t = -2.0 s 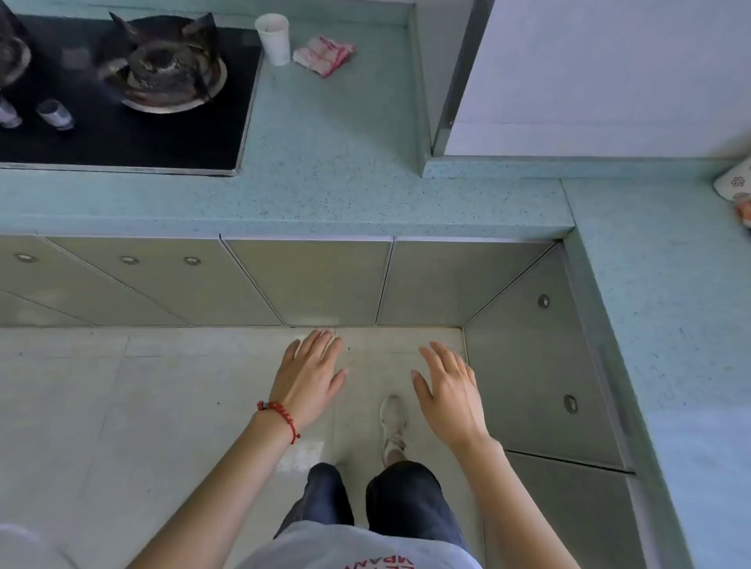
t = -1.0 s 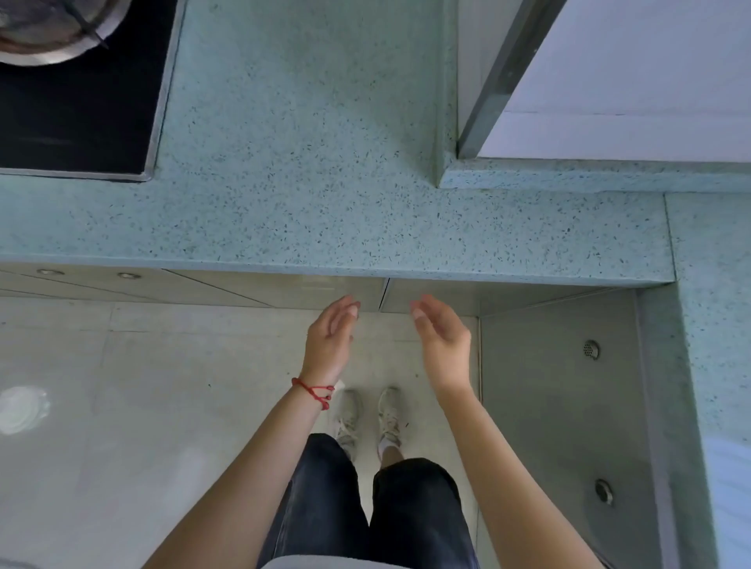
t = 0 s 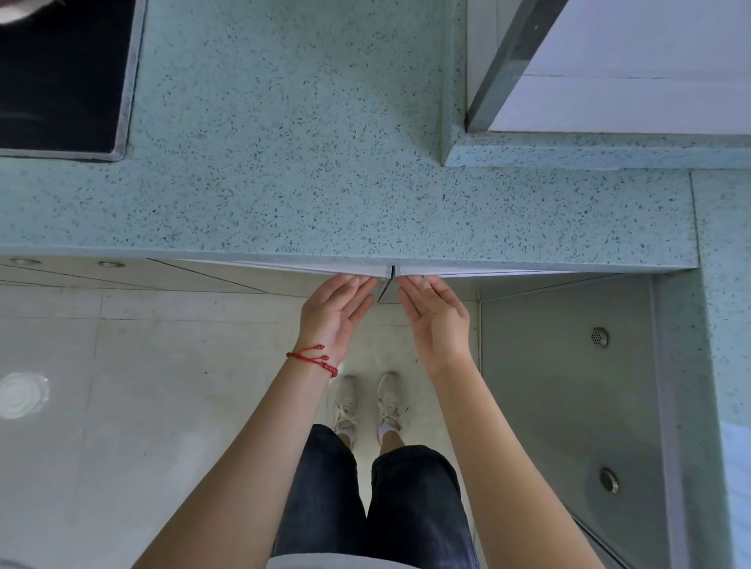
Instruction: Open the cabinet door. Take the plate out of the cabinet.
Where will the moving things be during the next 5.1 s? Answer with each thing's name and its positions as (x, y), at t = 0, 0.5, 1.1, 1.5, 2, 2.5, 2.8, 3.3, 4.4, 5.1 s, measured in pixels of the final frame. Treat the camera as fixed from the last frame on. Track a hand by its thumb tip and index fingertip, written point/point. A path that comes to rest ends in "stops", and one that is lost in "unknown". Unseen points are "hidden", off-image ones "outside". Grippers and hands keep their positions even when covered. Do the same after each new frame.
grey-green cabinet door (left-hinged): (291, 277) (275, 291) (257, 303) (251, 307) (241, 321) (234, 332) (238, 329) (231, 333) (160, 351) (160, 351)
grey-green cabinet door (right-hinged): (475, 284) (495, 300) (513, 319) (523, 331) (527, 350) (532, 356) (540, 359) (551, 360) (505, 312) (505, 312)
left hand: (360, 279)/(357, 271) (352, 319)/(353, 323) (326, 377)/(323, 386) (303, 416)/(288, 432) (264, 456)/(259, 468) (230, 479)/(221, 500) (228, 479)/(220, 481) (204, 491)/(196, 485) (301, 500)/(289, 449) (319, 388)/(310, 356)
right hand: (415, 284)/(415, 271) (423, 331)/(429, 340) (453, 398)/(464, 407) (480, 440)/(490, 456) (509, 479)/(520, 495) (558, 503)/(567, 496) (582, 513)/(587, 500) (618, 533)/(623, 514) (378, 505)/(389, 461) (382, 375)/(386, 347)

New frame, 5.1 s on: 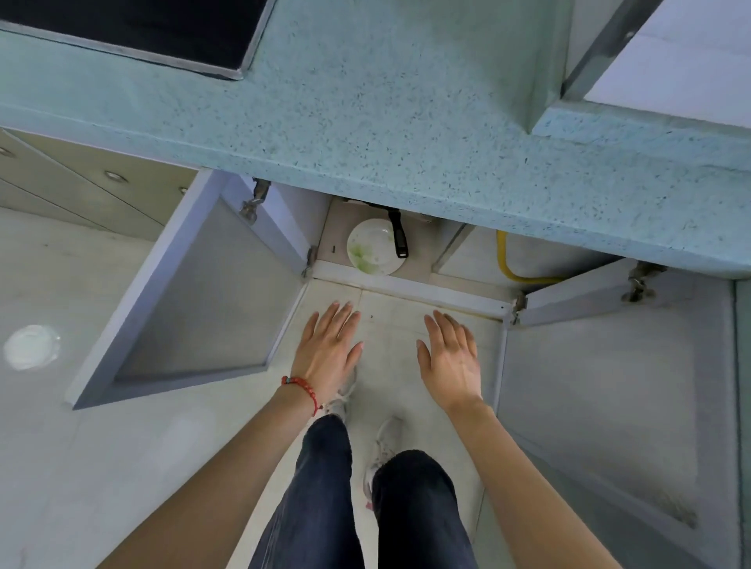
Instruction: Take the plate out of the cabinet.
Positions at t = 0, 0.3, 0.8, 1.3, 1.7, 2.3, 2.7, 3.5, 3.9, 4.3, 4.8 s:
white plate with green flowers: (377, 246) (377, 246) (377, 246) (377, 246) (377, 246) (376, 250) (375, 255) (375, 262) (360, 267) (357, 267) (355, 256)
left hand: (360, 338)/(355, 308) (359, 309)/(356, 284) (361, 286)/(360, 267) (360, 272)/(358, 255) (359, 266)/(356, 251) (354, 258)/(353, 251) (353, 262)/(351, 253) (352, 271)/(347, 262) (337, 277)/(331, 269) (332, 279)/(327, 270) (326, 270)/(322, 260)
right hand: (423, 339)/(430, 314) (411, 316)/(417, 297) (401, 293)/(405, 279) (398, 278)/(403, 267) (398, 269)/(404, 258) (396, 260)/(405, 251) (394, 264)/(399, 255) (396, 271)/(400, 264) (383, 275)/(387, 266) (381, 275)/(386, 266) (383, 264)/(389, 253)

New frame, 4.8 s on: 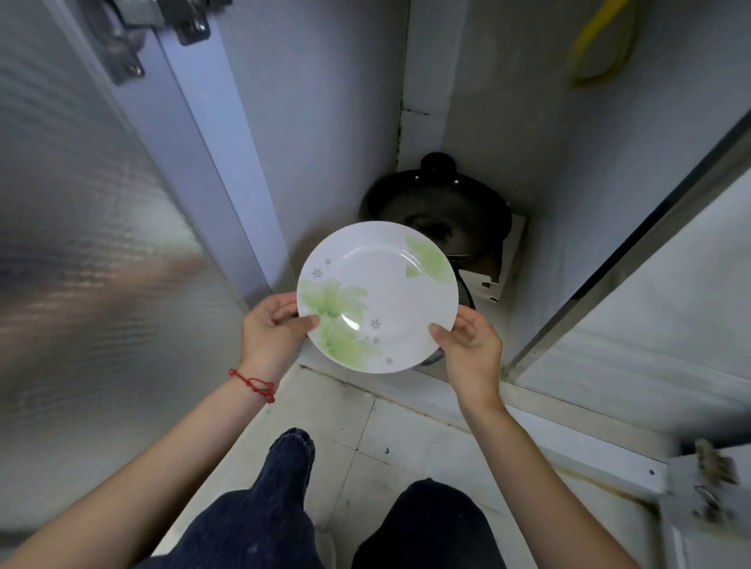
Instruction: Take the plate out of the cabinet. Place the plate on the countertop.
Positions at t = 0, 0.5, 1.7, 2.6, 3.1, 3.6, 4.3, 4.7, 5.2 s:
white plate with green flowers: (377, 297) (409, 271) hidden hidden hidden hidden hidden hidden hidden
left hand: (315, 320)/(310, 296) (341, 298)/(337, 270) unknown
right hand: (431, 324)/(446, 303) (467, 304)/(481, 282) unknown

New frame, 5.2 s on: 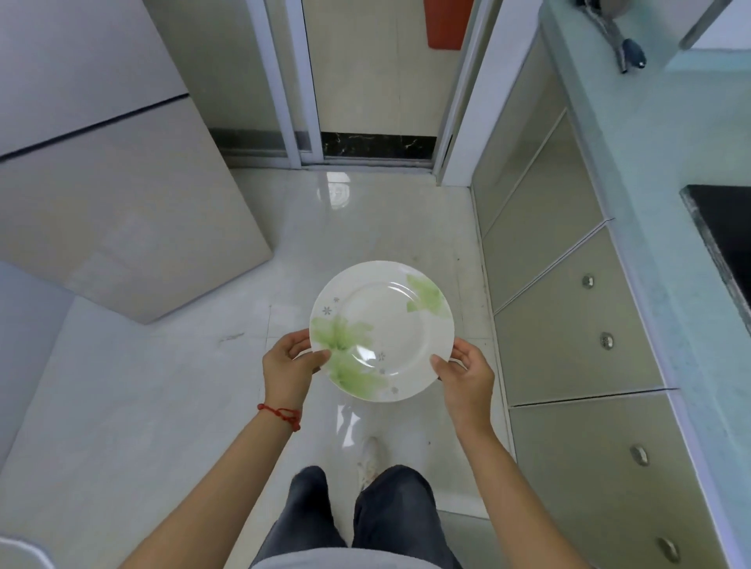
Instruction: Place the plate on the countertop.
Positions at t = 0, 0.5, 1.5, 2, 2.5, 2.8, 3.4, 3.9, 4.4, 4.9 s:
white plate with green flowers: (381, 331) (380, 224) (446, 85) (479, 74) (524, 85) (554, 101) (640, 115) (684, 114) (717, 119) (728, 126)
left hand: (326, 353)/(318, 333) (334, 239)/(328, 221) (408, 90)/(407, 73) (442, 71)/(444, 55) (492, 72)/(501, 66) (521, 87)/(533, 79) (601, 100)/(618, 85) (647, 96)/(662, 86) (680, 102)/(693, 96) (687, 111)/(700, 104)
right hand: (430, 356)/(444, 337) (422, 248)/(434, 234) (475, 111)/(484, 98) (499, 102)/(511, 97) (529, 113)/(544, 108) (552, 131)/(569, 125) (642, 149)/(661, 150) (685, 144)/(702, 148) (719, 146)/(737, 147) (732, 151)/(750, 153)

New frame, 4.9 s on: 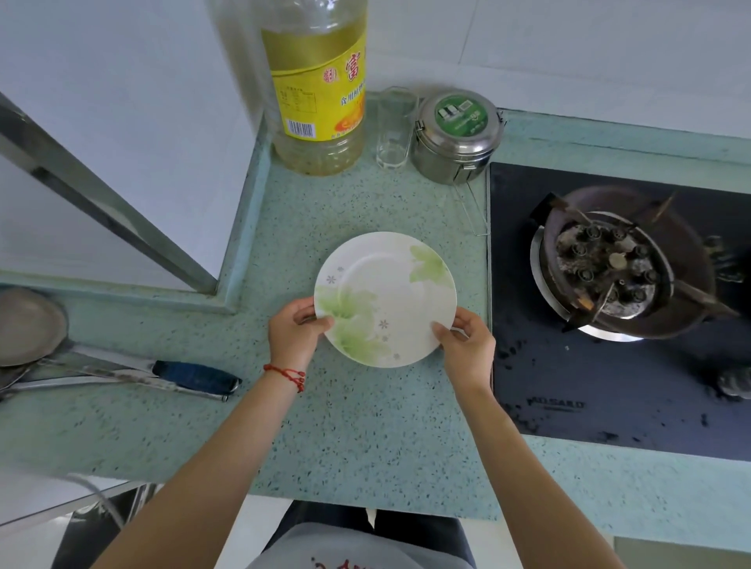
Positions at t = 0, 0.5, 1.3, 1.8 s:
white plate with green flowers: (385, 299) (382, 297) (382, 278) (381, 277)
left hand: (331, 322)/(326, 301) (331, 319)/(326, 299) (333, 296)/(322, 279) (326, 299)/(320, 288)
right hand: (435, 323)/(445, 308) (432, 317)/(442, 302) (429, 299)/(437, 289) (435, 306)/(442, 296)

